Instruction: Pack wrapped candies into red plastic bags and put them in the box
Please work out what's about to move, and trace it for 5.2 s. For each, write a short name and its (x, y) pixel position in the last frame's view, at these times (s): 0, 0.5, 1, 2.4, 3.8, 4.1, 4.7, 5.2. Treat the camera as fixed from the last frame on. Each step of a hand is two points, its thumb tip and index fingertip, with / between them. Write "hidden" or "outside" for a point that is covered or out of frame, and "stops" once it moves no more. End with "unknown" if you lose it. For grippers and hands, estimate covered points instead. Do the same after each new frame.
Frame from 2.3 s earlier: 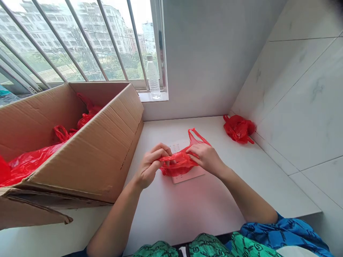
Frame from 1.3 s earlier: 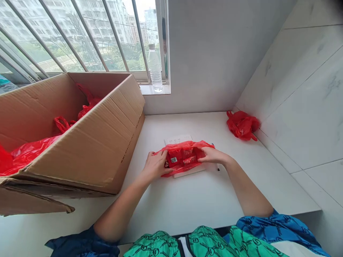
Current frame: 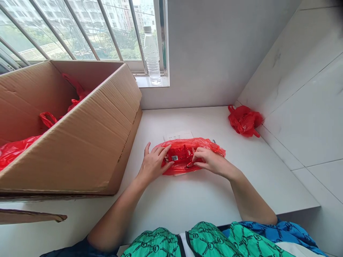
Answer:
red candy with black and white print: hidden (177, 156) (171, 152) hidden hidden hidden hidden hidden
dark red candy with white flower print: hidden hidden hidden (181, 159) (187, 157) (186, 156) (185, 151) hidden
dark brown wrapped candy: hidden hidden hidden hidden hidden hidden (198, 159) (183, 151)
left hand: (172, 160)/(172, 147) (173, 157)/(172, 163) (167, 154)/(166, 156) (178, 164)/(175, 148) (184, 171)/(181, 162) (183, 170)/(181, 163) (181, 166)/(181, 158) (176, 155)/(175, 160)
right hand: (195, 163)/(195, 166) (187, 156)/(185, 156) (197, 153)/(190, 151) (185, 154)/(178, 151) (199, 151)/(197, 154) (195, 156)/(189, 152) (195, 144)/(192, 142) (189, 149)/(188, 150)

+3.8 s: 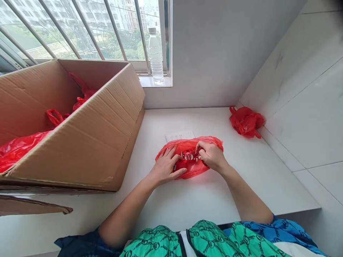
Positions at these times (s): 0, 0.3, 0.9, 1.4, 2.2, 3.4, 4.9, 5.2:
dark brown wrapped candy: hidden hidden (199, 158) (185, 149) (183, 153) hidden hidden hidden
red candy packet with QR code: (179, 166) (179, 166) (179, 166) (179, 166) (179, 166) (179, 166) (179, 166) (183, 156)
left hand: (186, 170)/(183, 161) (185, 169)/(183, 161) (183, 164)/(183, 157) (178, 153)/(177, 158) (179, 158)/(181, 157) (180, 155)/(179, 150) (171, 160)/(173, 156) (167, 161)/(172, 156)
right hand: (200, 150)/(198, 153) (197, 155)/(191, 151) (197, 143)/(194, 141) (190, 147)/(190, 148) (192, 154)/(184, 148) (182, 157)/(180, 153) (184, 158)/(182, 152) (185, 159)/(182, 150)

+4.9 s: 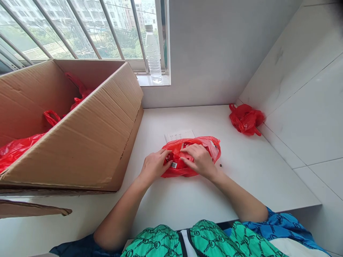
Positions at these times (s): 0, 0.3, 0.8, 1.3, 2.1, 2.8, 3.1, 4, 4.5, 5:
red plastic bag of candies: (189, 157) (189, 157) (189, 157) (189, 157) (189, 157) (189, 157) (189, 157) (186, 159) (186, 159) (196, 145)
red candy packet with QR code: (178, 164) (182, 155) (185, 153) hidden hidden hidden hidden (183, 158) (183, 158) hidden
dark candy with round gold pattern: hidden (168, 161) (171, 156) (175, 148) (180, 154) (181, 154) (182, 155) (184, 146) (184, 147) hidden
left hand: (170, 160)/(172, 155) (166, 161)/(171, 155) (169, 153)/(171, 152) (166, 150)/(169, 148) (179, 157)/(173, 143) (180, 159)/(176, 145) (180, 161)/(178, 145) (163, 150)/(162, 144) (161, 170)/(154, 178) (132, 112)/(129, 103)
right hand: (183, 158)/(181, 151) (184, 158)/(181, 149) (187, 152)/(184, 149) (183, 154)/(179, 147) (183, 156)/(183, 154) (184, 153)/(180, 152) (187, 151)/(180, 151) (191, 156)/(187, 151) (215, 148)/(217, 145) (247, 102)/(245, 104)

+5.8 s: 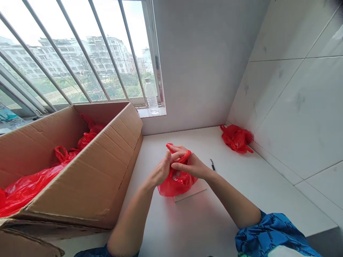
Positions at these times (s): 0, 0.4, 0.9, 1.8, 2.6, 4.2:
red plastic bag of candies: (176, 180) (177, 173) (178, 174) (176, 181) (181, 175) (181, 174)
left hand: (169, 149)/(189, 155) (178, 157)/(176, 148) (175, 150)/(181, 149) (159, 159)/(156, 152) (180, 178)/(177, 161) (181, 179)/(180, 165)
right hand: (173, 166)/(168, 160) (185, 144)/(177, 149) (183, 155)/(183, 154) (214, 172)/(212, 173) (180, 175)/(179, 158) (179, 173)/(177, 163)

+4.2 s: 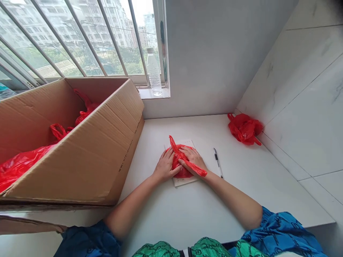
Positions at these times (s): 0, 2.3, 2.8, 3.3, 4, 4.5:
red plastic bag of candies: (181, 161) (34, 188) hidden hidden hidden hidden
knotted red plastic bag: (241, 128) (241, 128) (241, 128) (241, 128) (213, 122) (184, 164)
left hand: (181, 165)/(180, 151) (26, 171)/(16, 170) unknown

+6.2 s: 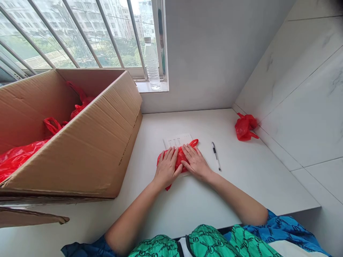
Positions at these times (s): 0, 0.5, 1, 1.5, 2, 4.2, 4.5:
knotted red plastic bag: (178, 159) (178, 160) (178, 160) (178, 160) (178, 160) (178, 169) (179, 169)

